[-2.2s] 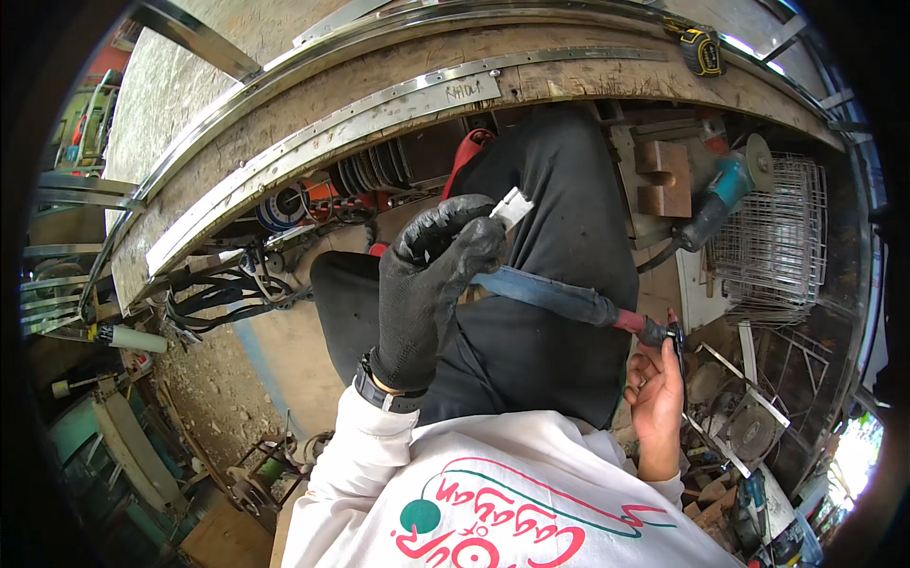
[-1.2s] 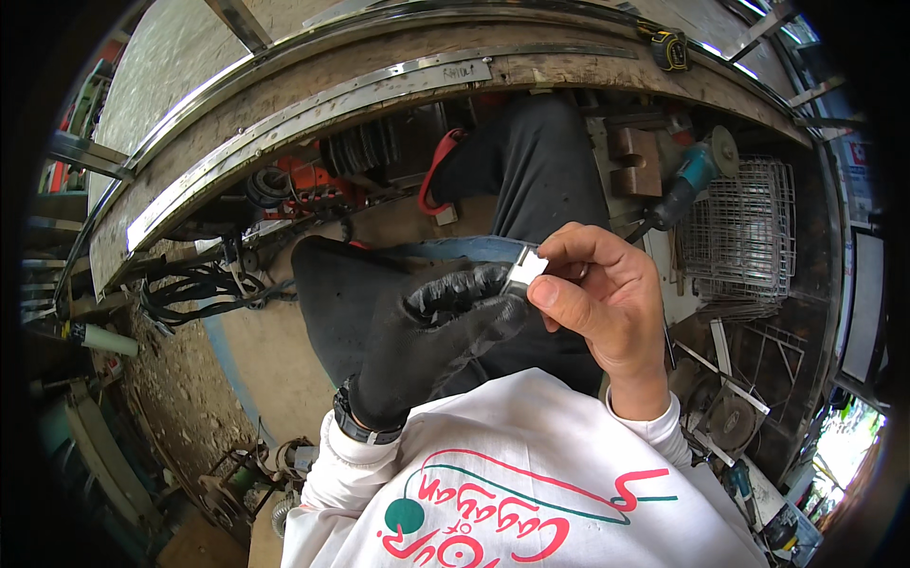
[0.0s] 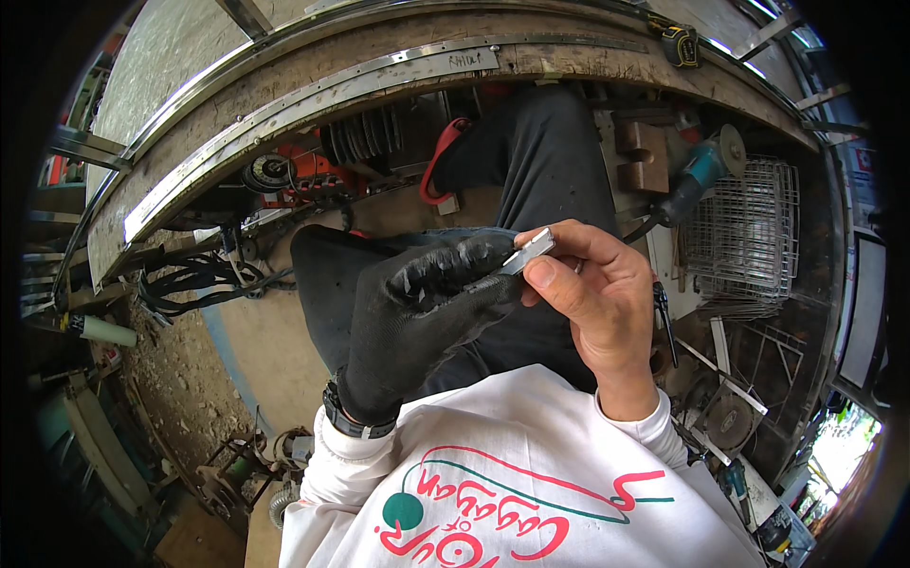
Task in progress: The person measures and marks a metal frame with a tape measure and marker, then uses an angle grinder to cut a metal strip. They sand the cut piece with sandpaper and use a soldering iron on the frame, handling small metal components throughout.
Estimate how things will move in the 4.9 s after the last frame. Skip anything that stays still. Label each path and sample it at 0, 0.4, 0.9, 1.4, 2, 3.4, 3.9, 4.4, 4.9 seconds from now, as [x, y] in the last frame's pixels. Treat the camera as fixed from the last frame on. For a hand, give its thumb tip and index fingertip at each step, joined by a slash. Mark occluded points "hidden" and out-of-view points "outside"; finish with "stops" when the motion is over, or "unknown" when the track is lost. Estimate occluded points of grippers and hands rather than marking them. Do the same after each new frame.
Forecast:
small metal hinge piece: [528, 253] [531, 255] [527, 254] [519, 257] [502, 258] [548, 269] [536, 259] [524, 264] [538, 266]
left hand: [499, 288]/[500, 244] [502, 296]/[502, 270] [502, 297]/[502, 270] [504, 297]/[504, 262] [474, 264]/[487, 263] [538, 311]/[531, 273] [504, 293]/[506, 270] [499, 291]/[504, 276] [506, 297]/[507, 282]
right hand: [533, 270]/[522, 240] [531, 278]/[518, 247] [525, 272]/[511, 255] [519, 272]/[509, 262] [646, 360]/[649, 372] [542, 296]/[540, 286] [545, 287]/[546, 280] [549, 296]/[547, 279] [547, 287]/[549, 278]

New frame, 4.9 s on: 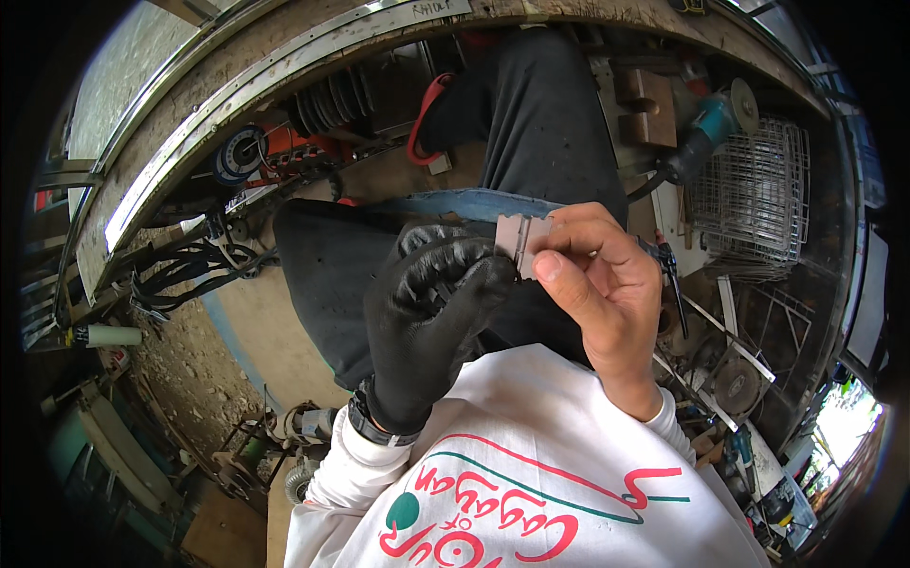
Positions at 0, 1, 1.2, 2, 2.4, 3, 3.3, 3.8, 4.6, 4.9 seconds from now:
small metal hinge piece: [522, 243] [519, 247] [523, 237] [598, 182] [641, 194] [659, 98] [659, 99] [669, 102] stops
teal angle grinder: [711, 128] [711, 128] [711, 128] [711, 128] [711, 128] [692, 133] [713, 173] [785, 274] [780, 324] [777, 328]
left hand: [490, 275]/[491, 256] [486, 271]/[495, 270] [484, 268]/[495, 254] [560, 210]/[572, 199] [617, 183]/[613, 144] [667, 110]/[660, 88] [656, 110]/[654, 78] [706, 244]/[727, 203] [732, 402]/[733, 355] [733, 400]/[733, 370]
right hand: [537, 264]/[540, 251] [537, 264]/[528, 258] [540, 247]/[536, 254] [629, 181]/[625, 191] [663, 184]/[670, 185] [688, 114]/[690, 124] [726, 157]/[728, 156] [794, 256]/[802, 273] [802, 358]/[781, 289] [801, 358]/[785, 293]

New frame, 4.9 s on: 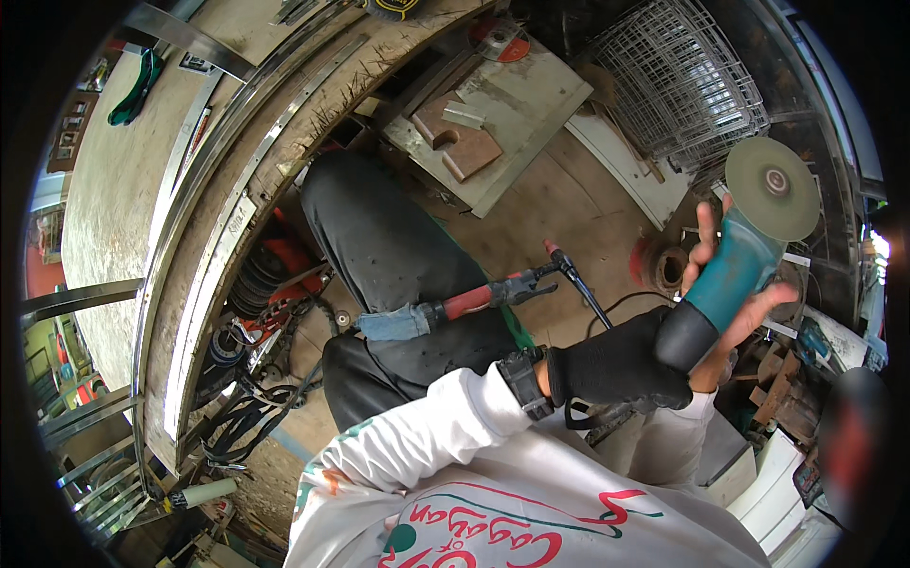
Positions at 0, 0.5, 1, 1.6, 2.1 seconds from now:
small metal hinge piece: [464, 115] [476, 128] [488, 141] stops
teal angle grinder: [737, 263] [698, 245] [596, 206] [579, 212] [580, 205]
left hand: [685, 396]/[693, 346] [474, 125]/[482, 121] [473, 158]/[473, 142] [466, 161]/[470, 144] [474, 152]/[472, 138]
right hand: [790, 276]/[728, 213] [692, 207]/[707, 189] [573, 227]/[603, 164] [561, 235]/[586, 168] [582, 193]/[560, 196]

